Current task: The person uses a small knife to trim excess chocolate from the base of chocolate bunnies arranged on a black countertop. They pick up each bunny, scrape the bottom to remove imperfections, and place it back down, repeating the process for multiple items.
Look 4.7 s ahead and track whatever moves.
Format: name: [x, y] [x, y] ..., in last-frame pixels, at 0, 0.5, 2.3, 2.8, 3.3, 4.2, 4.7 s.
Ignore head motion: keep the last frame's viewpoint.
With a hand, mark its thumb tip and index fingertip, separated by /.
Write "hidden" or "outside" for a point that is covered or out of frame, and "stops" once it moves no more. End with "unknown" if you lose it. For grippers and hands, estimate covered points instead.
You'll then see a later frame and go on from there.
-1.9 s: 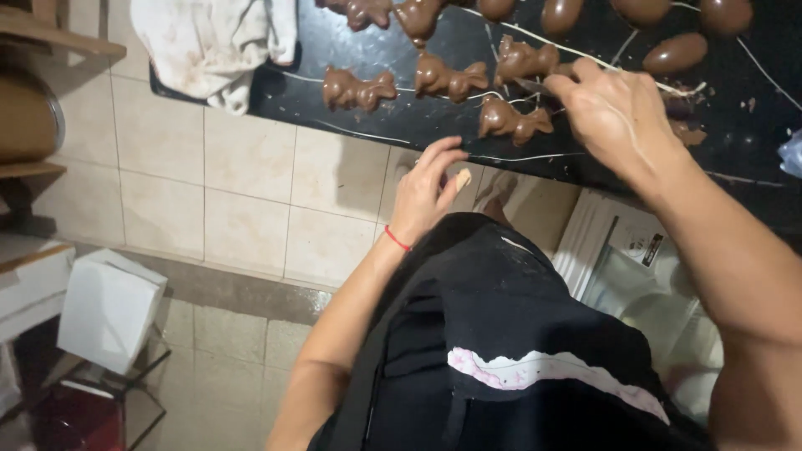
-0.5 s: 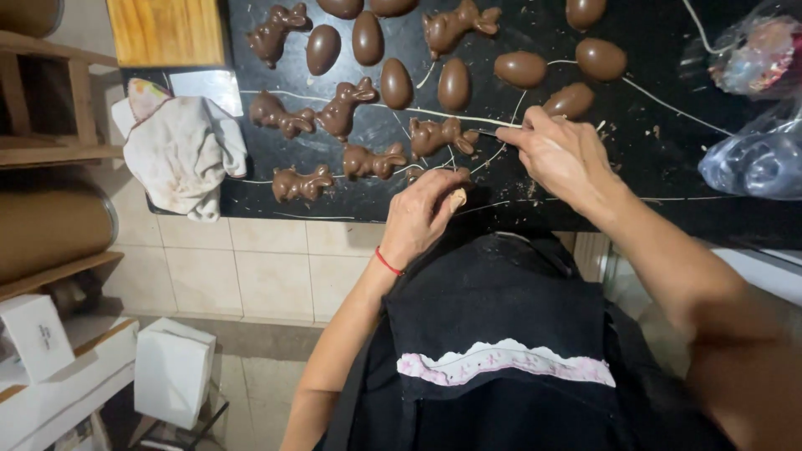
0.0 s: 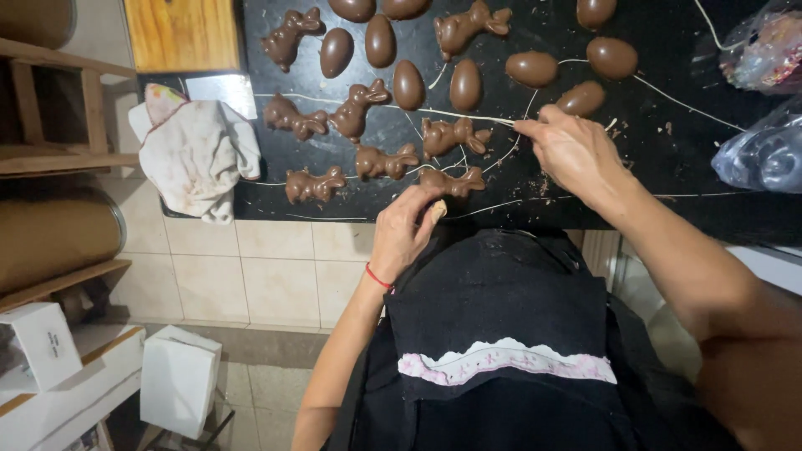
small knife: [505, 123] [556, 120] hidden outside outside outside [548, 200]
chocolate bunny: hidden hidden outside outside outside [441, 4] [436, 181]
left hand: [441, 207]/[445, 190] [431, 212]/[435, 195] [375, 169]/[389, 165] [361, 167]/[376, 165] [369, 163]/[382, 161] outside [396, 157]/[439, 156]
right hand: [538, 142]/[519, 134] [578, 147]/[566, 131] unknown

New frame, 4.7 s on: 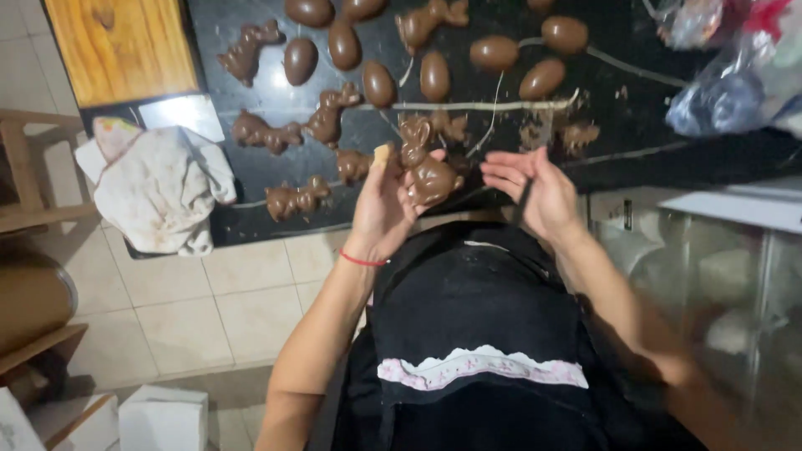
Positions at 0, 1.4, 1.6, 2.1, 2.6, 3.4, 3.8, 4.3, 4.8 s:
small knife: [533, 169] [607, 121] [584, 112] [570, 140] [553, 132] [540, 122] [537, 117] [548, 125] [539, 143]
chocolate bunny: [427, 165] [498, 181] [505, 175] [510, 153] [511, 148] [509, 154] stops
left hand: [381, 149]/[422, 142] [479, 164]/[484, 156] [484, 162]/[481, 150] [515, 162]/[480, 141] [543, 215]/[540, 180] [503, 226]/[502, 211] [502, 226]/[500, 214] [497, 228]/[496, 216] [507, 233]/[508, 201]
right hand: [541, 139]/[521, 169] [612, 118]/[579, 134] [594, 115]/[562, 139] [579, 165]/[573, 155] [581, 126]/[572, 123] [560, 113]/[556, 117] [553, 101]/[546, 107] [574, 149]/[560, 136] [549, 158]/[535, 139]

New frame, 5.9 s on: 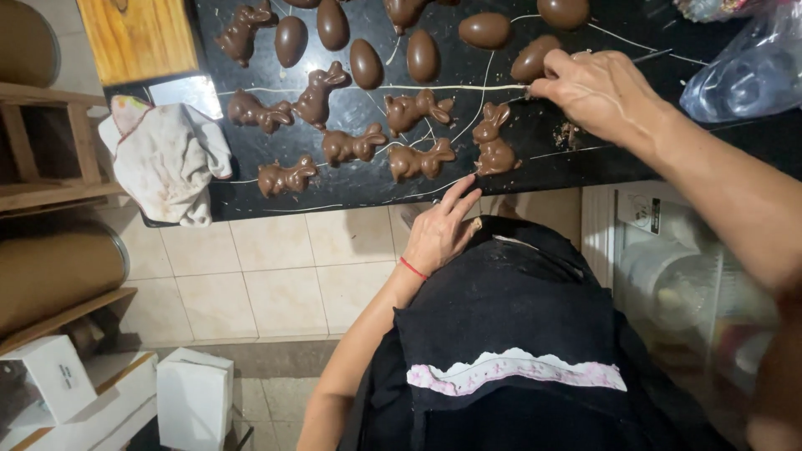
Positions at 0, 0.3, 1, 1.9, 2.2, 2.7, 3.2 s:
small knife: [523, 98] [521, 96] [528, 93] [517, 120] [480, 162] stops
left hand: [477, 222]/[478, 191] [478, 218]/[478, 191] [477, 217]/[477, 191] [481, 223]/[484, 201] [467, 225]/[472, 205] [445, 230]/[450, 211] [440, 231]/[447, 213]
right hand: [557, 95]/[533, 83] [559, 86]/[537, 88] [549, 94]/[544, 86] [538, 146]/[524, 123] [495, 202]/[488, 169] [485, 188]/[484, 156] [487, 188]/[480, 160]

